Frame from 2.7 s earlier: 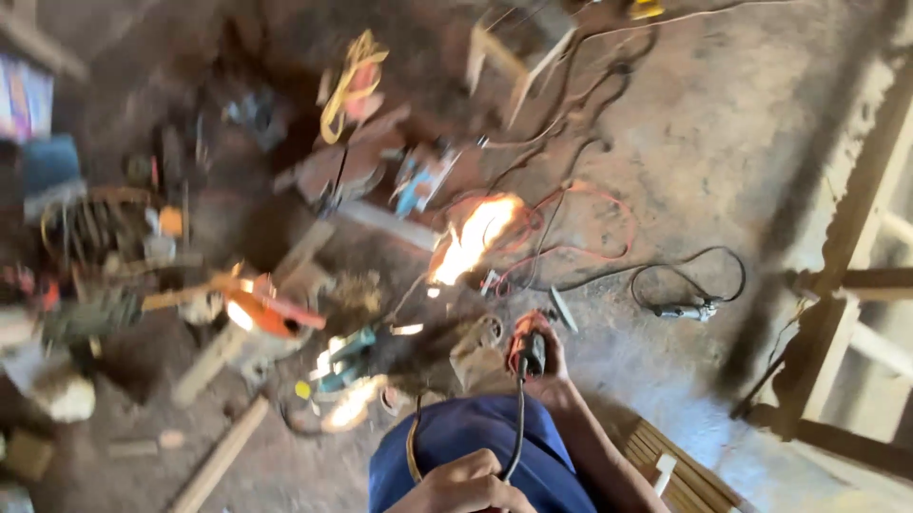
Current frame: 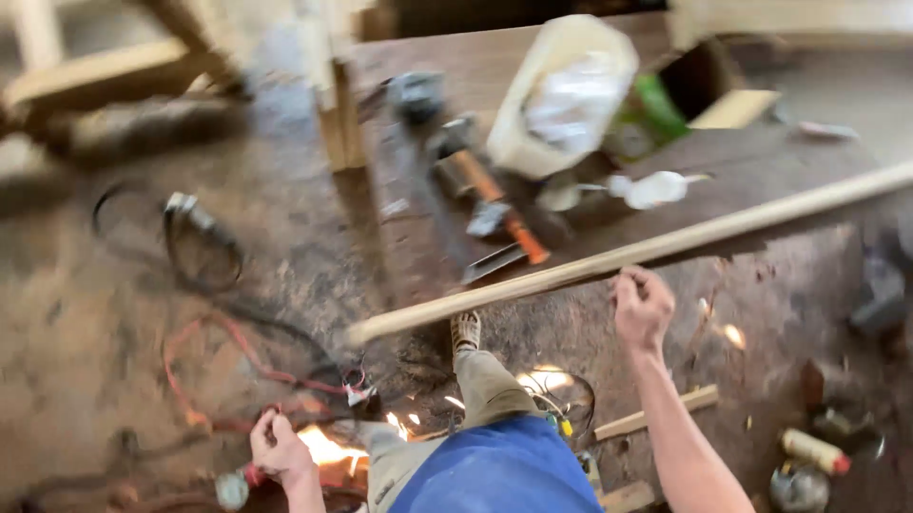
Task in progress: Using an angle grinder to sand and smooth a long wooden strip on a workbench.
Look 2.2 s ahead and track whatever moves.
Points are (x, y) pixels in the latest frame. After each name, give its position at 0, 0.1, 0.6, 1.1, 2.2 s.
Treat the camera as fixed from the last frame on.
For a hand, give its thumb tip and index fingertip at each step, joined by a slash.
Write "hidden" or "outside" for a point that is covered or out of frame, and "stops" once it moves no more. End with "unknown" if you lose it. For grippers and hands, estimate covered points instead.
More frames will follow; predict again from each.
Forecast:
long wooden strip: (635, 254) (635, 254) (657, 257) (645, 261) (608, 266)
folded sandpaper disc: (559, 194) (559, 194) (585, 193) (505, 218) (578, 243)
left hand: (281, 423)/(283, 417) (327, 361)/(329, 347) (567, 200)/(565, 205) (504, 226)/(501, 227) (430, 312)/(431, 321)
right hand: (625, 289)/(617, 283) (677, 264)/(685, 253) (683, 238)/(724, 226) (669, 237)/(713, 222) (687, 241)/(704, 222)

